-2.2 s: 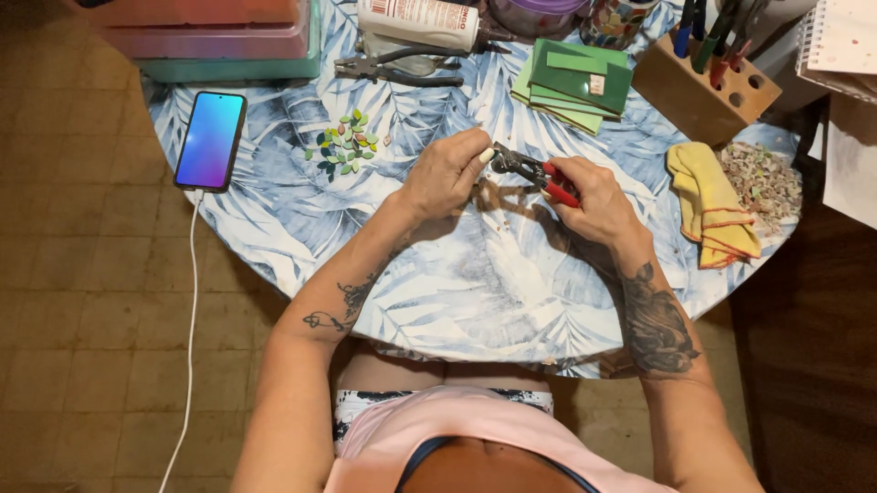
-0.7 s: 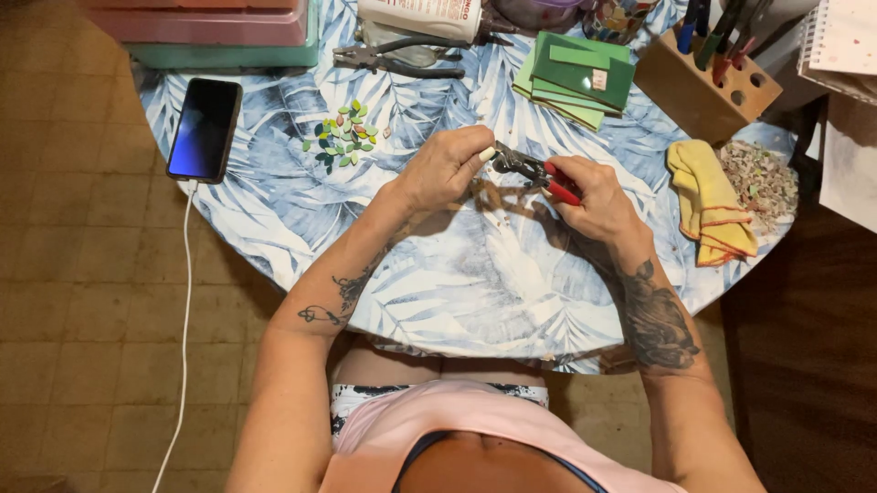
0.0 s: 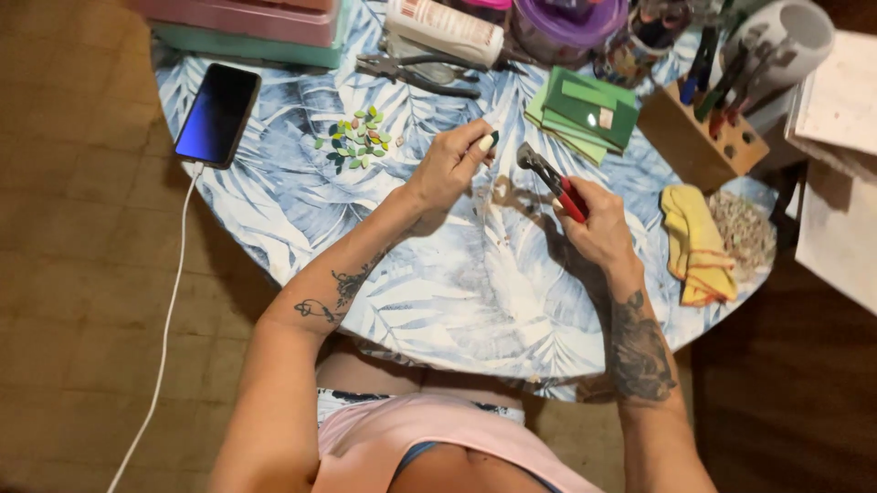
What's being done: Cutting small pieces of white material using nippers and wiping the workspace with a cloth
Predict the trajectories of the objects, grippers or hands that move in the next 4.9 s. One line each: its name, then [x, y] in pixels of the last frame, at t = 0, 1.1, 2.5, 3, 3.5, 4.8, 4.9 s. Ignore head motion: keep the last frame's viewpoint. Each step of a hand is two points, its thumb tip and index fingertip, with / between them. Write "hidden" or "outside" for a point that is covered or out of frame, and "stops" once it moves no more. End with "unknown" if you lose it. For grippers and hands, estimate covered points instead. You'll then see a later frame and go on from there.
red-handled nippers: [551, 179] [562, 176] [562, 197] [557, 195] [569, 185] [576, 177] [567, 179]
left hand: [488, 137]/[495, 150] [503, 159]/[500, 152] [529, 206]/[538, 217] [527, 212]/[522, 217] [444, 117]/[453, 121] [476, 144]/[487, 116] [485, 147]/[495, 122]
right hand: [561, 216]/[566, 182] [563, 212]/[568, 179] [522, 228]/[535, 200] [526, 222]/[540, 194] [527, 211]/[544, 185] [556, 203]/[562, 177] [560, 207]/[569, 177]

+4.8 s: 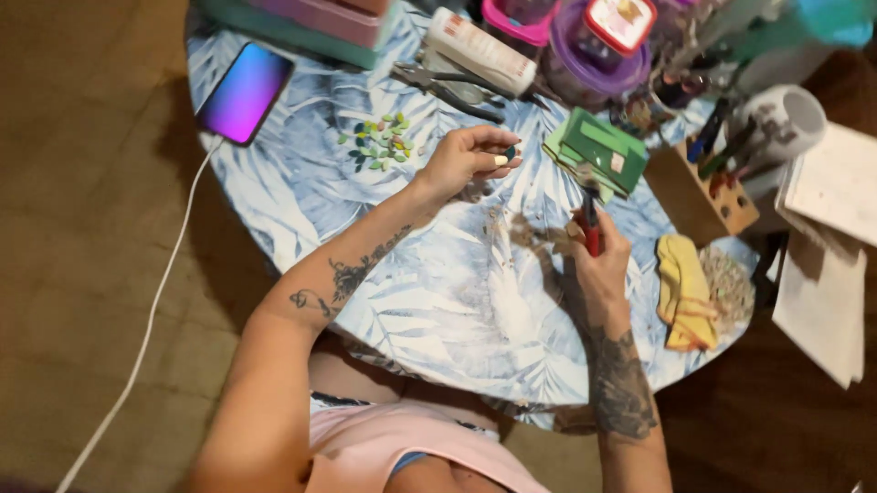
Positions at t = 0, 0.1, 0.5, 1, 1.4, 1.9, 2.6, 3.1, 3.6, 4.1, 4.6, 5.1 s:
red-handled nippers: [591, 211] [581, 212] [560, 213] [560, 219] [560, 221] stops
small dark green glass piece: [510, 152] [518, 161] [531, 181] [535, 185] [539, 189] [537, 190] [540, 198] [540, 198] [537, 196] [540, 199] [535, 194] [534, 194]
left hand: [500, 164]/[515, 139] [510, 168]/[523, 146] [521, 182]/[535, 166] [526, 183]/[537, 169] [533, 188]/[540, 172] [530, 188]/[539, 174] [539, 187]/[529, 200] [541, 189]/[530, 204] [538, 186]/[528, 201] [539, 188]/[528, 204] [534, 185]/[523, 201] [535, 185]/[522, 200]
right hand: [568, 232]/[577, 209] [570, 237]/[583, 210] [565, 245]/[578, 216] [568, 254]/[579, 225] [567, 253]/[575, 222] [568, 251]/[575, 223] [557, 254]/[562, 224] stops

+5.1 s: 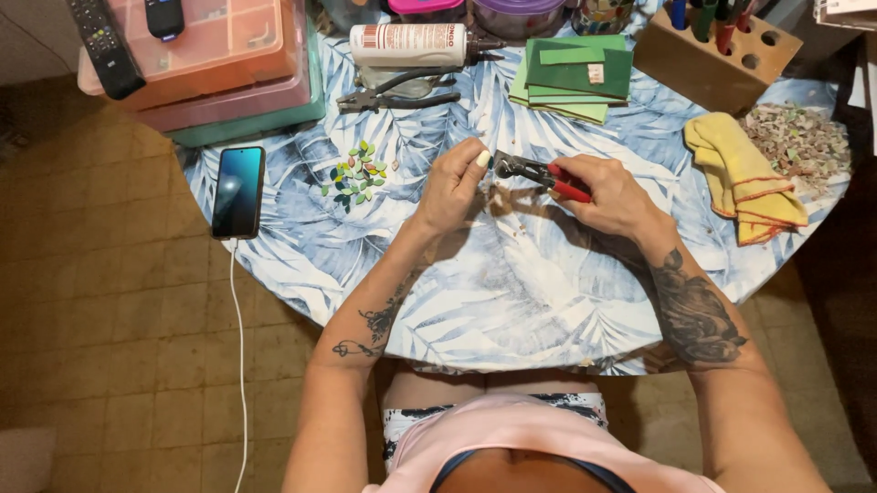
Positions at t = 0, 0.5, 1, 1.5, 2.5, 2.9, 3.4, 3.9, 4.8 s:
right hand: [559, 203]/[550, 167] [556, 210]/[544, 171] [557, 210]/[544, 172] [563, 206]/[553, 184] [562, 204]/[554, 172] [569, 203]/[561, 180] [565, 207]/[551, 171] stops

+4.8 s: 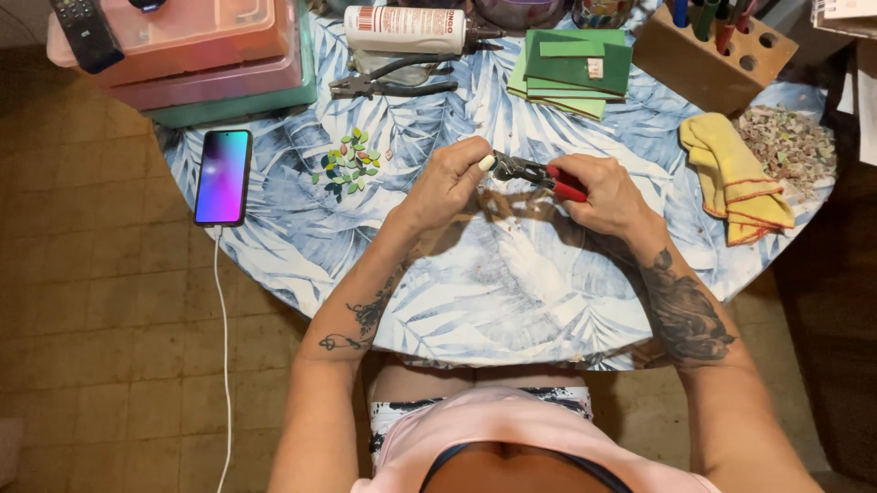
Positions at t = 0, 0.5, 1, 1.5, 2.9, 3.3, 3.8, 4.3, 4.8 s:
red-handled nippers: [536, 174] [534, 171] [538, 158] [590, 117] [584, 118] [581, 118] [576, 123] [549, 152] [535, 151]
small dark green glass piece: [495, 162] [491, 152] hidden hidden [453, 122] [453, 119] [489, 134] hidden hidden
left hand: [486, 158]/[484, 174] [483, 146]/[482, 168] [488, 153]/[487, 168] [458, 116]/[447, 116] [438, 116]/[458, 106] [437, 115]/[461, 105] [481, 143]/[497, 117] [510, 174]/[516, 145] [516, 189]/[525, 161]
right hand: [563, 201]/[548, 172] [548, 198]/[542, 164] [556, 189]/[550, 163] [570, 143]/[560, 136] [566, 146]/[560, 134] [564, 147]/[557, 135] [558, 152]/[560, 132] [533, 183]/[545, 148] [530, 168]/[540, 141]

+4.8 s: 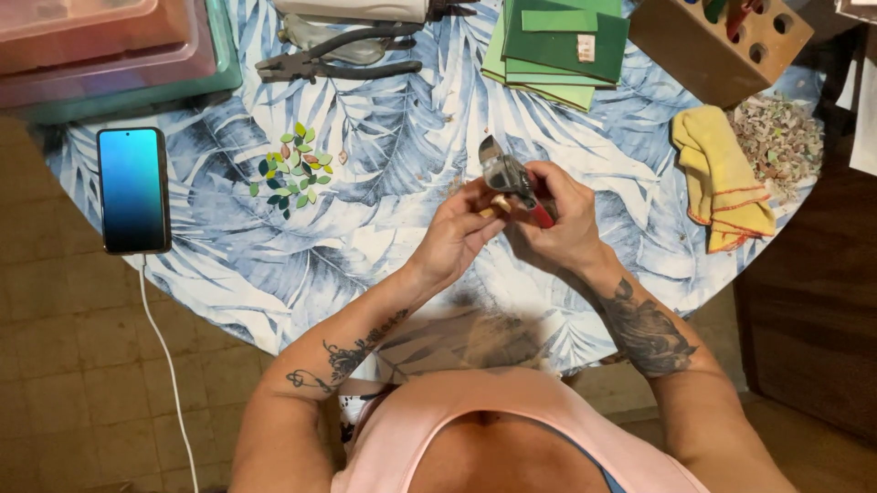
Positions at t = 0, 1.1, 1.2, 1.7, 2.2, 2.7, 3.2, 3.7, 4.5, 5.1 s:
left hand: [492, 213]/[502, 180] [495, 233]/[509, 170] [493, 224]/[513, 178] [483, 184]/[496, 199] [455, 170]/[456, 192] [454, 174]/[457, 193] [429, 168]/[444, 191] [448, 179]/[451, 198] stops
right hand: [510, 203]/[521, 174] [509, 210]/[535, 171] [512, 213]/[536, 174] [513, 211]/[524, 171] [538, 220]/[528, 185] [535, 225]/[524, 184] [534, 223]/[523, 190] [534, 224]/[520, 187] [536, 223]/[523, 191] [537, 213]/[529, 192]

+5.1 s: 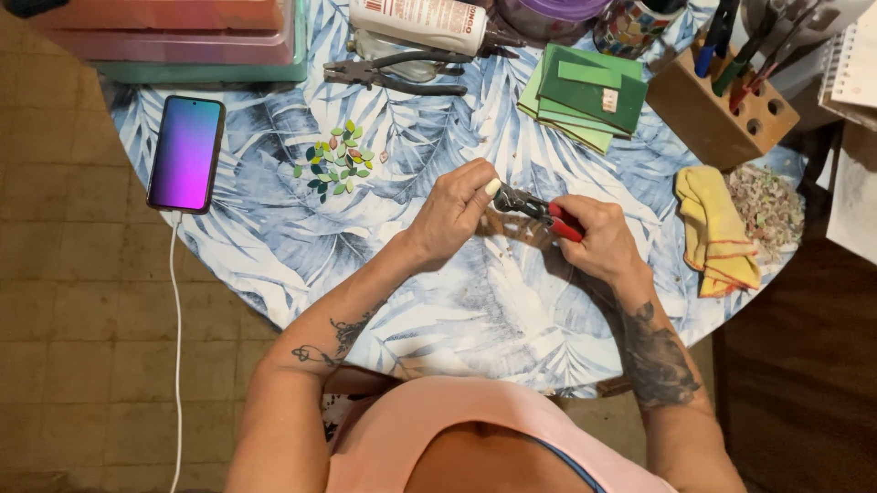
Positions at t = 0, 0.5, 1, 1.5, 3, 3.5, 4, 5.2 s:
red-handled nippers: [536, 208] [535, 203] [533, 206] [533, 209] [530, 208] [534, 211] [533, 207] [546, 190]
small dark green glass piece: [499, 189] [493, 179] [496, 184] [496, 189] [491, 186] [493, 191] [490, 183] [481, 165]
left hand: [494, 179]/[490, 199] [484, 171]/[481, 193] [490, 176]/[486, 191] [490, 179]/[489, 196] [487, 177]/[483, 193] [488, 183]/[487, 199] [485, 175]/[482, 194] [472, 159]/[477, 176]
right hand: [555, 232]/[551, 211] [552, 231]/[547, 201] [548, 237]/[544, 199] [550, 237]/[542, 204] [546, 234]/[538, 197] [552, 237]/[547, 217] [545, 233]/[540, 202] [558, 227]/[558, 186]

